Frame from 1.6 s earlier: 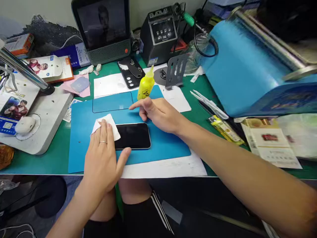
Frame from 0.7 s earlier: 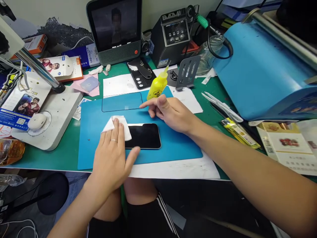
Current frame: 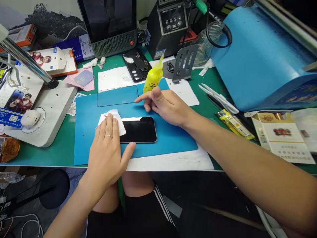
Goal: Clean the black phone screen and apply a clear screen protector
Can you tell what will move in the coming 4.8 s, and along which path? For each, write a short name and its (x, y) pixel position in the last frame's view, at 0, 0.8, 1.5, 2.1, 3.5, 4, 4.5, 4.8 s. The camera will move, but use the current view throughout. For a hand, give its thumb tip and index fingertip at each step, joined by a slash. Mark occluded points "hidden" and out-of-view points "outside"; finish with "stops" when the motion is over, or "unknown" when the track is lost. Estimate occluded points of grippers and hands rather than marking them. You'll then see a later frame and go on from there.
white cleaning wipe: (112, 124) (118, 126) (116, 128) (117, 129) (130, 122) (106, 126) (113, 131) (140, 121)
left hand: (135, 149)/(118, 123) (141, 147)/(125, 121) (143, 149)/(127, 124) (146, 150)/(124, 123) (161, 149)/(140, 118) (138, 147)/(115, 120) (143, 160)/(123, 126) (196, 162)/(164, 120)
right hand: (156, 86)/(139, 111) (146, 139)/(140, 121) (149, 149)/(141, 121) (146, 149)/(142, 123) (141, 144)/(131, 109) (142, 146)/(128, 101) (143, 149)/(127, 103) (152, 145)/(126, 101)

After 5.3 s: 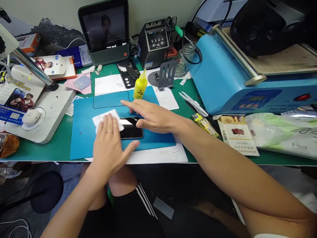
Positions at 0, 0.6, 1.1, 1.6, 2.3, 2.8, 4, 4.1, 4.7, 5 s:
white cleaning wipe: (107, 122) (104, 129) (127, 133) (133, 124) (117, 129) (136, 131) (118, 138) (110, 129) (105, 125) (105, 132)
left hand: (139, 141)/(115, 117) (131, 149)/(112, 124) (158, 167)/(135, 131) (178, 165)/(142, 122) (148, 156)/(124, 126) (159, 159)/(144, 131) (133, 161)/(128, 137) (127, 152)/(122, 129) (120, 146)/(116, 125) (120, 149)/(113, 126)
right hand: (136, 126)/(120, 103) (143, 117)/(119, 105) (145, 114)/(120, 103) (136, 108)/(122, 100) (135, 115)/(124, 107) unknown

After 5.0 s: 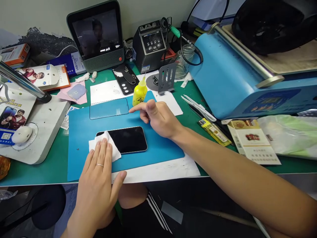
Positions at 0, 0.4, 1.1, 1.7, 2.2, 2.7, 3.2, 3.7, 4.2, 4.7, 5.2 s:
white cleaning wipe: (105, 147) (102, 149) (119, 135) (125, 143) (122, 143) (117, 147) (116, 145) (102, 141) (118, 142) (130, 141) (95, 143)
left hand: (123, 166)/(113, 140) (123, 168)/(111, 143) (141, 158)/(130, 133) (142, 166)/(134, 140) (138, 167)/(132, 142) (133, 165)/(132, 144) (132, 163)/(129, 141) (128, 166)/(111, 138) (148, 173)/(130, 140) (161, 169)/(140, 136) (86, 138)/(86, 134)
right hand: (149, 99)/(128, 117) (149, 100)/(127, 118) (151, 98)/(129, 117) (151, 97)/(130, 119) (151, 100)/(129, 119) (149, 99)/(127, 118) (149, 98)/(129, 120) (143, 102)/(135, 128) (144, 101)/(131, 124) (152, 102)/(128, 121) (153, 99)/(127, 118)

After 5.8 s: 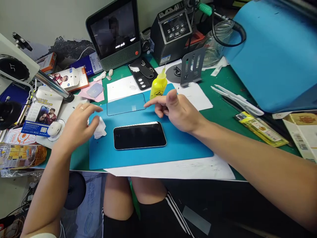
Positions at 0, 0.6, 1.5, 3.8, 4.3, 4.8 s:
clear screen protector: (126, 104) (130, 104) (131, 110) (138, 137) (139, 138) (142, 138)
left hand: (102, 116)/(106, 112) (134, 110)/(137, 85) (138, 106)/(134, 67) (124, 147)/(128, 131) (124, 149)/(126, 136) (122, 146)/(126, 135)
right hand: (174, 89)/(146, 112) (180, 87)/(148, 105) (144, 128)/(148, 108) unknown

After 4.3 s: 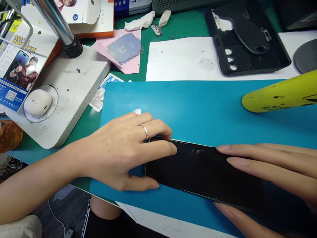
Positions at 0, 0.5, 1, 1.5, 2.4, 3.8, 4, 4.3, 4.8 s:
white cleaning wipe: (137, 112) (137, 112) (137, 112) (137, 112) (137, 112) (137, 112) (137, 112) (137, 112) (123, 123)
clear screen protector: (204, 173) (203, 172) (197, 165) (196, 165) (201, 170) (194, 163) stops
left hand: (159, 179)/(168, 155) (158, 175)/(172, 157) (149, 168)/(174, 151) (150, 170)/(171, 150) (154, 175)/(171, 152) (167, 233)/(193, 123) (166, 198)/(189, 126) (160, 149)/(183, 131) (125, 132)/(126, 123)

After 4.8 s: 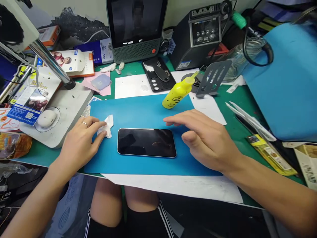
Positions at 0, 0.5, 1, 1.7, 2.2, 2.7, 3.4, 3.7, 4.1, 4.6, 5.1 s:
white cleaning wipe: (106, 126) (113, 139) (117, 136) (118, 137) (119, 135) (121, 141) (126, 140) (128, 139) (136, 139) (138, 149) (143, 148)
left hand: (105, 129)/(106, 125) (109, 143)/(113, 144) (119, 144)/(124, 139) (116, 144)/(122, 138) (114, 142)/(121, 134) (117, 142)/(125, 135) (124, 143)/(133, 136) (127, 141)/(135, 135) (137, 145)/(143, 140) (144, 154)/(153, 145) (141, 153)/(150, 146)
right hand: (183, 137)/(161, 124) (184, 153)/(164, 130) (184, 158)/(163, 130) (190, 158)/(162, 130) (192, 157)/(161, 130) (163, 129)/(154, 124) (165, 128)/(154, 122) (165, 129)/(153, 122) (167, 130)/(154, 121) stops

